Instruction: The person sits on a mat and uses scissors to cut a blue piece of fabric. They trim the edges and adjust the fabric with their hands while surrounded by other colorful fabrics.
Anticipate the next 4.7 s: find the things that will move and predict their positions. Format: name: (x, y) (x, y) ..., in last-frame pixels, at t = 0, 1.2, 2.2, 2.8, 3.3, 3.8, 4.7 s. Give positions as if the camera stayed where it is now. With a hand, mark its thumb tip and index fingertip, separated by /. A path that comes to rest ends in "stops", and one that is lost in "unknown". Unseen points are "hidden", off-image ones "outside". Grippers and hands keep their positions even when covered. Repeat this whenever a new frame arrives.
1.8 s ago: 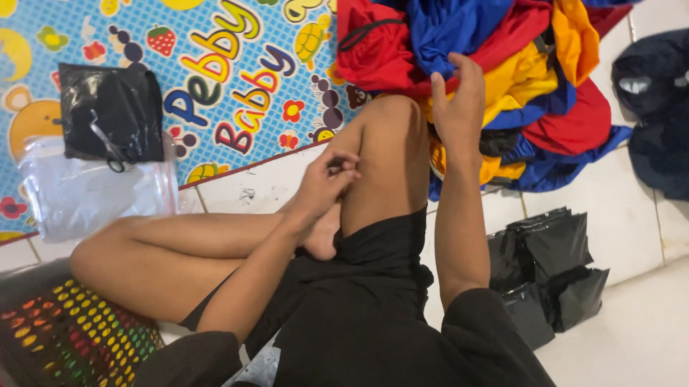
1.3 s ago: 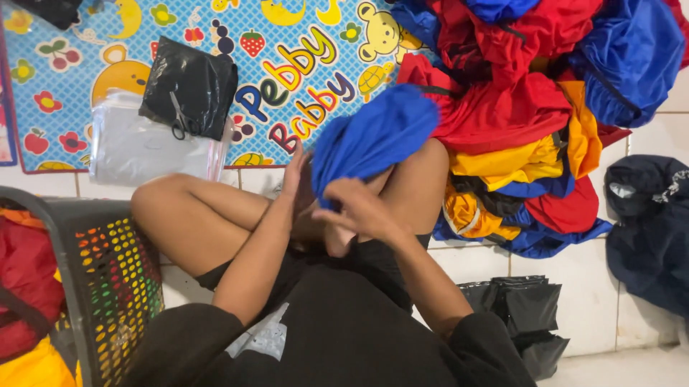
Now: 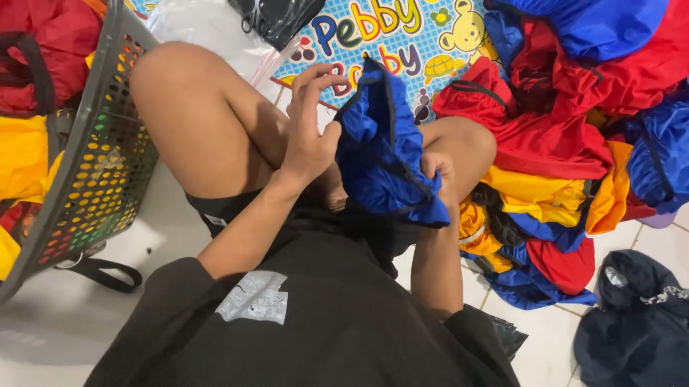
blue fabric cover with black trim: (385, 151) (407, 161) (458, 83) outside (399, 69) outside (396, 69)
left hand: (330, 124)/(345, 87) (332, 127)/(356, 110) outside outside (310, 11)/(297, 13) outside outside
right hand: (411, 155)/(433, 157) (390, 221)/(414, 196) (668, 150)/(648, 132) (549, 29)/outside (530, 72)/(514, 52) (519, 105)/(506, 68) (533, 110)/(540, 112)

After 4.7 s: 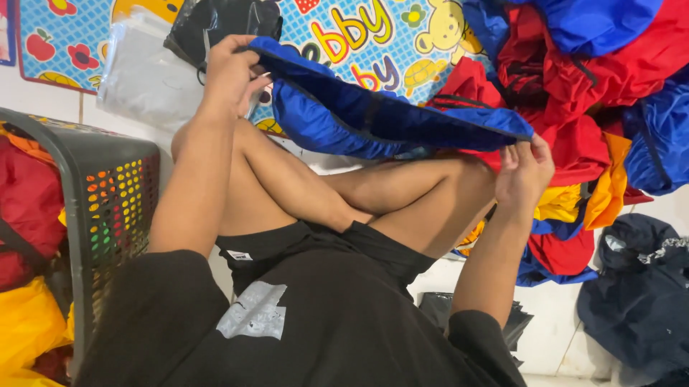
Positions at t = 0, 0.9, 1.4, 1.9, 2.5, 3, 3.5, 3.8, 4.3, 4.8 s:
blue fabric cover with black trim: (371, 116) (365, 105) (365, 69) (385, 72) (392, 82) (367, 161) (376, 137) (365, 145) (396, 136) (406, 142)
left hand: (255, 61)/(261, 42) (234, 88)/(216, 85) (234, 7)/(233, 6) (256, 64)/(248, 68) (291, 81)/(288, 99) (261, 96)/(277, 111) (170, 113)/(195, 76) (274, 113)/(263, 96) (342, 142)/(350, 137) (381, 150)/(380, 148)
right hand: (521, 134)/(528, 134) (483, 133)/(498, 130) (500, 94)/(492, 110) (488, 130)/(497, 135) (542, 127)/(528, 140) (481, 161)/(518, 192) (581, 185)/(568, 175) (491, 154)/(495, 136) (478, 180)/(460, 174) (509, 187)/(499, 176)

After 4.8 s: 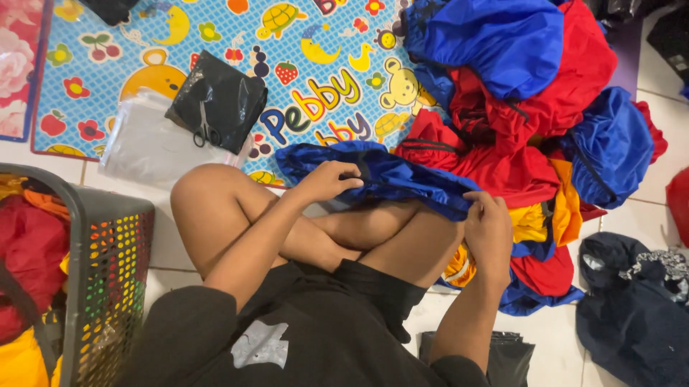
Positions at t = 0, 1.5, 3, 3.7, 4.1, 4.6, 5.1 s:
blue fabric cover with black trim: (382, 175) (345, 290) (343, 231) (353, 218) (335, 200) (345, 203) (303, 165)
left hand: (362, 184)/(360, 183) (347, 254)/(357, 259) (362, 196)/(361, 189) (366, 192)/(369, 185) (367, 190)/(372, 187) (364, 186)/(368, 183) (364, 185)/(368, 187)
right hand: (477, 205)/(466, 196) (386, 255)/(374, 252) (390, 194)/(381, 188) (377, 192)/(379, 189) (378, 185)/(376, 178) (392, 183)/(393, 180) (370, 188)/(368, 187)

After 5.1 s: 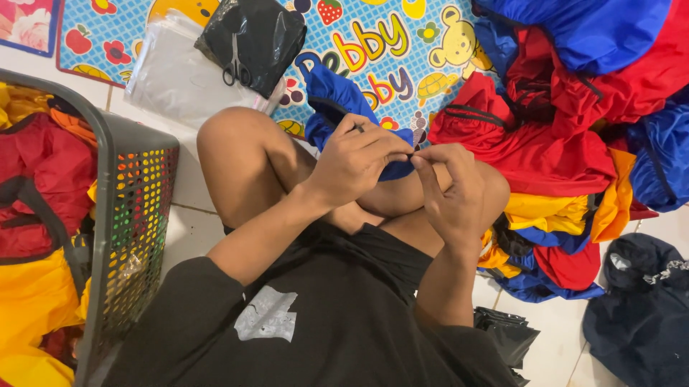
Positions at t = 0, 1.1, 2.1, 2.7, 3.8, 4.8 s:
blue fabric cover with black trim: (344, 118) (325, 32) (328, 73) (344, 103) (341, 140) (344, 149)
black-handled scissors: (236, 65) (235, 59) (372, 106) (406, 103) (381, 127) (381, 126)
left hand: (410, 150)/(414, 153) outside (307, 37)/(300, 44) (342, 30)/(335, 23) (352, 90)/(356, 96) (356, 98)/(360, 104)
right hand: (415, 154)/(413, 152) (271, 105)/(268, 95) (378, 102)/(386, 79) (389, 115)/(413, 90) (371, 147)/(394, 139) (380, 135)/(391, 132)

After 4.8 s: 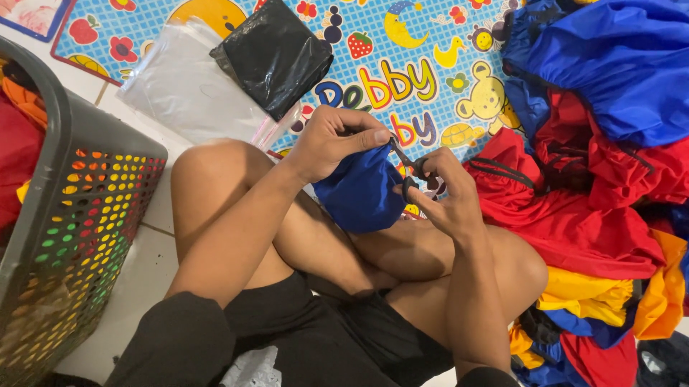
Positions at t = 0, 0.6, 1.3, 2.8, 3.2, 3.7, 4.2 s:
blue fabric cover with black trim: (361, 191) (367, 181) (372, 174) (387, 188) (384, 195) (387, 192) (392, 187)
black-handled scissors: (410, 170) (454, 148) (467, 123) (450, 142) (448, 144) (451, 147) (467, 149)
left hand: (385, 132)/(388, 140) (389, 133)/(395, 132) (396, 150)/(402, 100) (401, 153)/(407, 162) (400, 164)/(405, 165) (410, 180)/(400, 158) (409, 166)/(417, 160)
right hand: (404, 182)/(417, 179) (433, 154)/(428, 167) (463, 148)/(445, 138) (421, 171)/(449, 163) (427, 175)/(450, 169) (413, 186)/(446, 169) (412, 177)/(451, 172)

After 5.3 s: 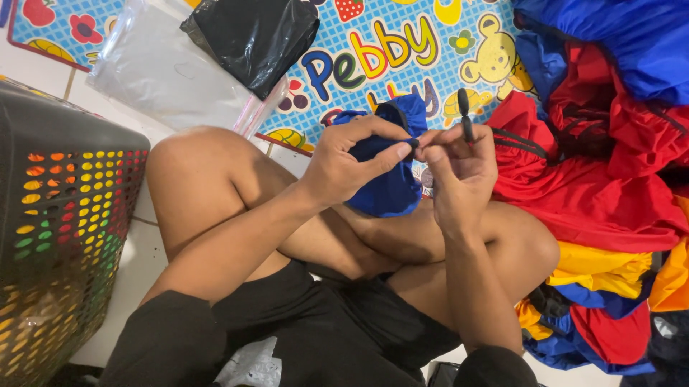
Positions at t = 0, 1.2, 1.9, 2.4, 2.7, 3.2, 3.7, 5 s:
blue fabric cover with black trim: (384, 174) (355, 168) (355, 169) (353, 170) (353, 169) (353, 166) (350, 169) (361, 157)
black-handled scissors: (466, 118) (405, 162) (409, 159) (423, 161) (420, 167) (411, 160) (407, 159) (412, 153)
left hand: (409, 148)/(411, 138) (387, 130)/(385, 124) (387, 130)/(384, 124) (387, 131)/(390, 124) (386, 129)/(392, 120) (381, 122)/(388, 117) (376, 119)/(386, 115) (380, 116)/(382, 111)
right hand: (427, 146)/(447, 138) (390, 187)/(416, 179) (400, 178)/(422, 179) (417, 178)/(439, 181) (410, 188)/(436, 185) (405, 182)/(431, 183) (401, 182)/(424, 182) (407, 175)/(429, 178)

